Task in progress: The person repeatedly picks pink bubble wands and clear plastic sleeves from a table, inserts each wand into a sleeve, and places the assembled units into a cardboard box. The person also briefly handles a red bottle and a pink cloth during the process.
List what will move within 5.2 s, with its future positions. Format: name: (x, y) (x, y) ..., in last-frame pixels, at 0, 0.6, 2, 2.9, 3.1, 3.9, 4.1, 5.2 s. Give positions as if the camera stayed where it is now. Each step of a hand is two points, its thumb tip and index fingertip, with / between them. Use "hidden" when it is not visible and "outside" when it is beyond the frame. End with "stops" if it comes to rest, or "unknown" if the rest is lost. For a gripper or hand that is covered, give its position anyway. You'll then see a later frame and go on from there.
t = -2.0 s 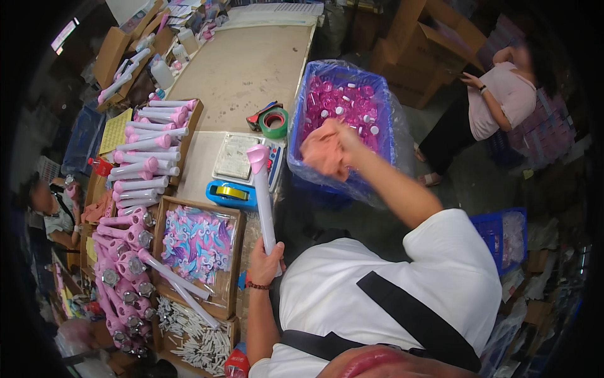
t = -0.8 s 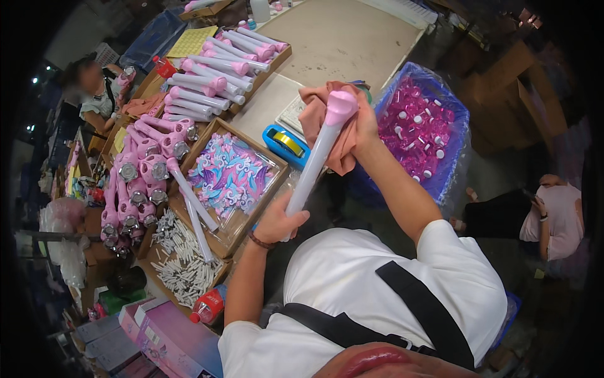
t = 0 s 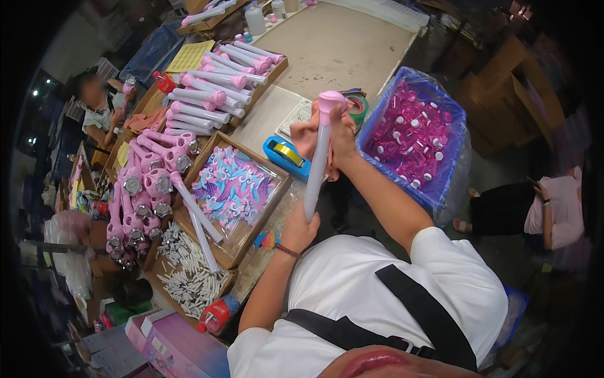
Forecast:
salmon pink cloth: (313, 137) (300, 196) (362, 162) (398, 118) (376, 149) (357, 149) (358, 157) (301, 246)
translucent wand tube with pink cap: (320, 156) (276, 186) (287, 150) (204, 74) (201, 79) (200, 94) stops
left hand: (318, 213)/(310, 203) (276, 185)/(263, 160) (292, 134)/(291, 133) (209, 78)/(219, 69) (212, 81)/(217, 77) (246, 193)/(244, 170) (351, 246)/(368, 239) outside
right hand: (327, 110)/(313, 121) (288, 212)/(282, 193) (370, 134)/(348, 150) (419, 100)/(410, 100) (391, 129)/(385, 131) (361, 134)/(353, 141) (359, 139)/(352, 148) (298, 223)/(294, 230)

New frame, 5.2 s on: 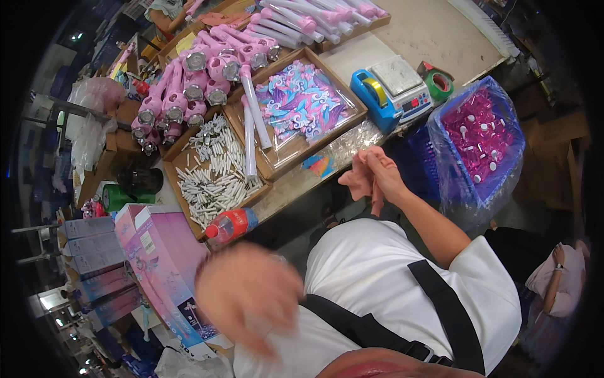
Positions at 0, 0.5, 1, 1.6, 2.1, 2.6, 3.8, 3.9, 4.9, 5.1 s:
salmon pink cloth: (362, 178) (416, 178) (425, 152) (382, 107) (421, 118) (387, 72) (371, 109) (370, 108) (377, 156) (383, 149)
translucent wand tube with pink cap: (255, 107) (250, 107) (246, 108) (342, 149) (373, 148) (382, 100) (379, 93) (380, 95) (312, 119) (329, 118)
left hand: (266, 324)/(282, 318) (262, 123)/(244, 123) (261, 123)/(246, 123) (330, 183)/(326, 178) (345, 171)/(341, 161) (372, 138)/(364, 128) (388, 151)/(386, 143) (386, 153)/(385, 146) (276, 80)/(286, 88) (338, 100)/(330, 95)
right hand: (369, 153)/(362, 160) (433, 163)/(422, 162) (441, 135)/(428, 135) (388, 109)/(375, 108) (403, 81)/(405, 99) (419, 54)/(403, 50) (388, 85)/(373, 93) (392, 80)/(376, 88) (370, 137)/(367, 154) (385, 117)/(373, 129)

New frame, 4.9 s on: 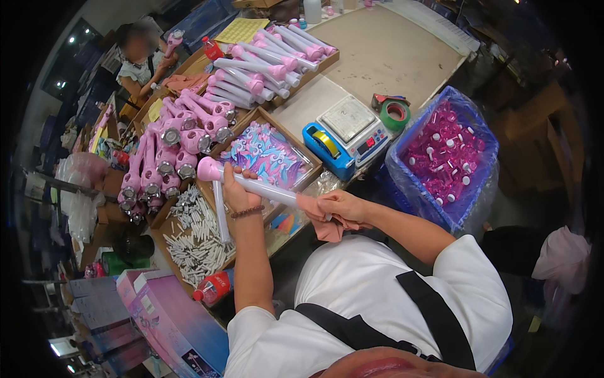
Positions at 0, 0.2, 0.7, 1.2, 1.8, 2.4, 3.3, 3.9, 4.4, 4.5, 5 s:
salmon pink cloth: (326, 217) (335, 206) (391, 202) (414, 180) (415, 186) (415, 177) (341, 173) (350, 182) (371, 192) (366, 200) (381, 190)
translucent wand tube with pink cap: (264, 190) (264, 204) (395, 132) (310, 66) (286, 45) (267, 54) stops
translucent wand tube with pink cap: (221, 206) (221, 206) (221, 206) (221, 206) (221, 206) (221, 206) (230, 194) (325, 225) (329, 210) (334, 215) (346, 219)
left hand: (223, 163)/(234, 169) (264, 190)/(256, 188) (404, 150)/(391, 125) (319, 77)/(330, 71) (295, 54)/(303, 52) (281, 142)/(279, 139) (239, 203)/(235, 201) (327, 244)/(323, 246) (320, 221)/(315, 211) (324, 226)/(322, 217) (340, 232)/(341, 222)
right hand: (315, 202)/(317, 217) (332, 174)/(322, 188) (388, 173)/(383, 184) (421, 161)/(416, 163) (426, 173)/(421, 176) (422, 158)/(416, 161) (360, 141)/(345, 131) (354, 186)/(354, 188) (374, 171)/(372, 189) (375, 187)/(374, 201) (393, 179)/(383, 186)

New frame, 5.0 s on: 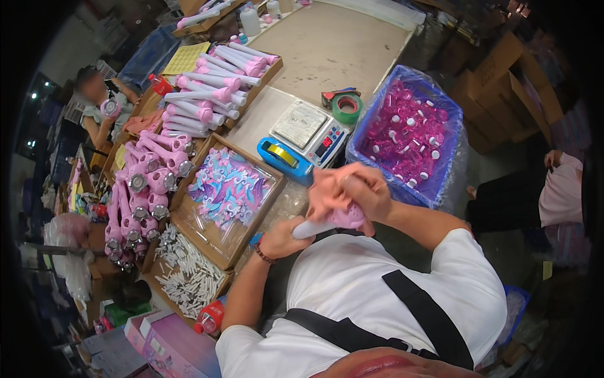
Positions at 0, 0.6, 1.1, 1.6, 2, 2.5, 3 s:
salmon pink cloth: (335, 194) (350, 136) (367, 132) (373, 145) (303, 179) (304, 214) (317, 256)
translucent wand tube with pink cap: (313, 227) (339, 183) (351, 160) (348, 167) (294, 159) (292, 206) (304, 255)
left hand: (312, 240)/(311, 230) (329, 224)/(329, 212) (337, 204)/(322, 190) (343, 201)/(328, 194) (318, 215)/(304, 213) (157, 319)/(132, 320) (166, 359)/(152, 365)
right hand: (345, 180)/(336, 189) (376, 106)/(364, 107) (394, 113)/(380, 116) (396, 105)/(362, 99) (298, 159)/(296, 159) (295, 201)/(298, 194) (311, 256)/(317, 237)

